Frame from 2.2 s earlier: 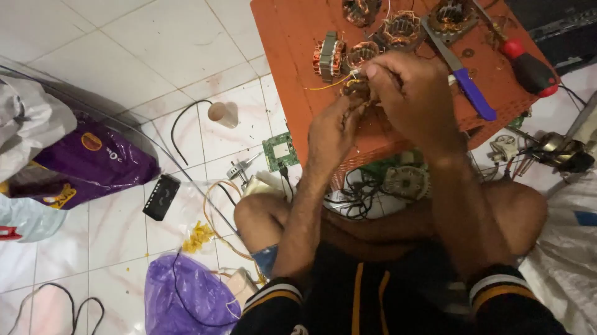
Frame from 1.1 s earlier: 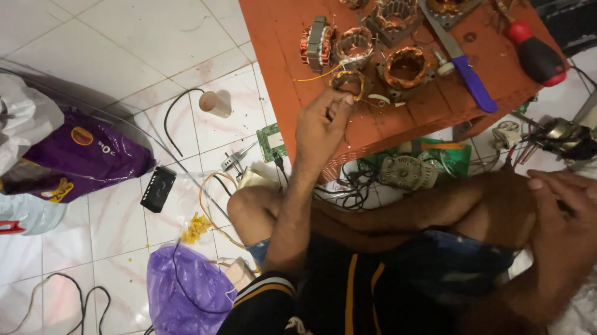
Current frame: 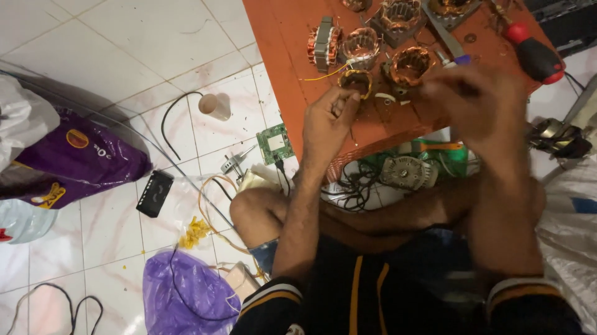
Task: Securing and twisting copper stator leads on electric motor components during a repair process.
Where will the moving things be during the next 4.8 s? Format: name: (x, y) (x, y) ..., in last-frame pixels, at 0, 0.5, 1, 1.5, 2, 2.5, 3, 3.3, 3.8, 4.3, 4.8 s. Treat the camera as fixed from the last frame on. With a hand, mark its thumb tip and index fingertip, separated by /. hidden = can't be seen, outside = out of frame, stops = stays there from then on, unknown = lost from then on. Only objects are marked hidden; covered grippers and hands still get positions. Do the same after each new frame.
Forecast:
left hand: (356, 99)/(359, 102) (355, 99)/(356, 100) (355, 97)/(355, 93) (354, 104)/(350, 90) (354, 103)/(351, 93) (353, 102)/(352, 94) (355, 105)/(353, 95) (356, 103)/(358, 94) (356, 103)/(357, 98) (362, 107)/(361, 99) (360, 103)/(361, 101)
right hand: (428, 91)/(430, 79) (386, 69)/(380, 60) (378, 65)/(374, 55) (420, 121)/(423, 106) (421, 166)/(418, 158) (383, 214)/(375, 216) (381, 218)/(376, 222) (379, 215)/(375, 220) (376, 210)/(374, 214) stops

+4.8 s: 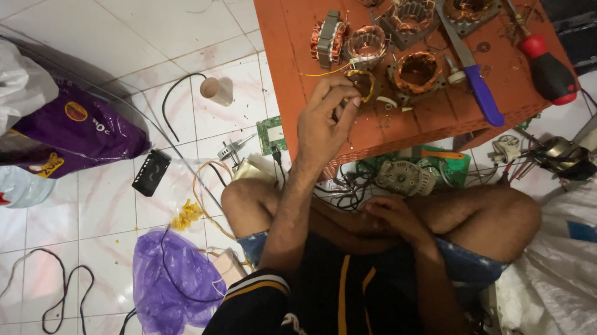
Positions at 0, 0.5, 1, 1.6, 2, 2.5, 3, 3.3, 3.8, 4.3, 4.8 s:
thin copper wire strand: hidden hidden (369, 166) (363, 145) (358, 140) (352, 133) (355, 130) (354, 129) (362, 143) (359, 146) (357, 145)
left hand: (357, 99)/(359, 97) (349, 99)/(356, 99) (332, 167)/(336, 168) (361, 232)/(362, 234) (327, 145)/(332, 143) (344, 113)/(348, 113) (343, 118)/(349, 117) (338, 127)/(347, 127) (344, 126)/(347, 129) (352, 144)/(338, 156) (358, 175)/(353, 176)
right hand: (368, 208)/(362, 211) (363, 220)/(357, 223) (370, 198)/(365, 199) (369, 131)/(361, 130) (363, 127)/(358, 133) (360, 131)/(358, 128) (361, 133)/(363, 133) (365, 124)/(368, 129) (379, 151)/(372, 153) (373, 143)/(369, 144) (369, 122)/(361, 121)

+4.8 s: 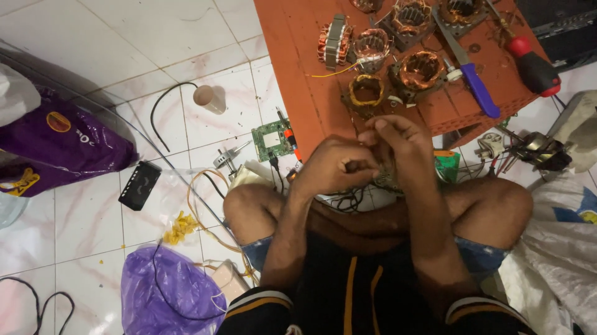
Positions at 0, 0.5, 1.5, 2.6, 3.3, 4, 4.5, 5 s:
thin copper wire strand: (371, 144) (370, 145) (372, 122) (369, 104) (369, 106) (373, 122) (376, 131) hidden
left hand: (377, 172)/(372, 174) (377, 179)/(365, 180) (364, 116)/(366, 113) (362, 109)/(360, 104) (361, 106)/(364, 107) (360, 102)/(364, 100) (364, 93)/(366, 93) (364, 94)/(365, 92)
right hand: (380, 123)/(371, 122) (375, 123)/(369, 121) (381, 127)/(378, 120) (378, 102)/(376, 95) (376, 106)/(373, 101) (385, 139)/(381, 134) (383, 150)/(382, 148) (383, 155)/(382, 153)

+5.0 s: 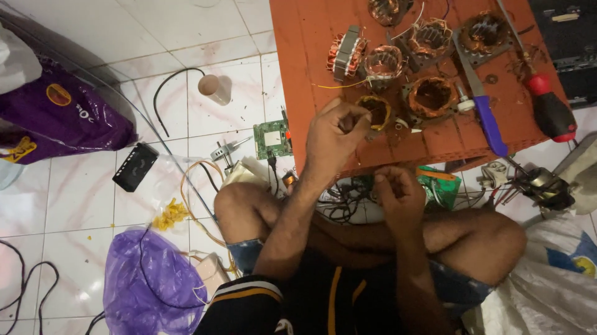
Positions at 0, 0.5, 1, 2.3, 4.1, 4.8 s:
left hand: (367, 117)/(368, 115) (362, 117)/(372, 114) (365, 122)/(372, 115) (371, 130)/(374, 121) (377, 134)/(376, 129) (377, 132)/(374, 125)
right hand: (380, 177)/(379, 174) (383, 181)/(382, 178) (388, 180)/(388, 177) (369, 218)/(367, 217) (576, 289)/(581, 276) (427, 175)/(420, 156)

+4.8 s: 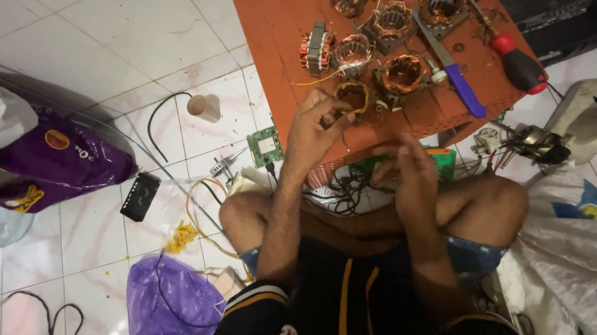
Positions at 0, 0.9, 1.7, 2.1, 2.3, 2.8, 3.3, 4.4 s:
thin copper wire strand: hidden hidden hidden hidden hidden hidden (346, 132) (354, 142)
left hand: (353, 115)/(349, 109) (350, 118)/(349, 113) (349, 113)/(349, 108) (348, 111)/(348, 107) (347, 112)/(349, 107) (340, 107)/(350, 106) stops
right hand: (409, 149)/(400, 133) (515, 175)/(510, 158) (367, 170)/(370, 186) (367, 173)/(375, 187) (370, 173)/(377, 186) (355, 154)/(357, 171) (345, 151)/(349, 148) (373, 165)/(363, 170)

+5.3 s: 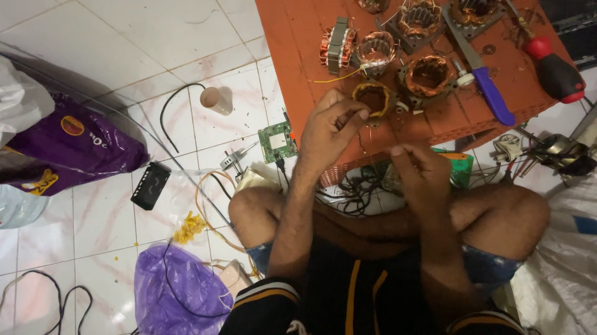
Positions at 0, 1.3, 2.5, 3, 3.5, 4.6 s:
thin copper wire strand: (381, 133) (372, 125) hidden hidden (381, 111) hidden
left hand: (365, 113)/(367, 112) (368, 108)/(369, 93) (367, 108)/(375, 100) stops
right hand: (398, 148)/(392, 152) (381, 126)/(383, 141) (422, 135)/(398, 107) (410, 124)/(425, 94) (390, 109)/(402, 91) (360, 225)/(353, 215)

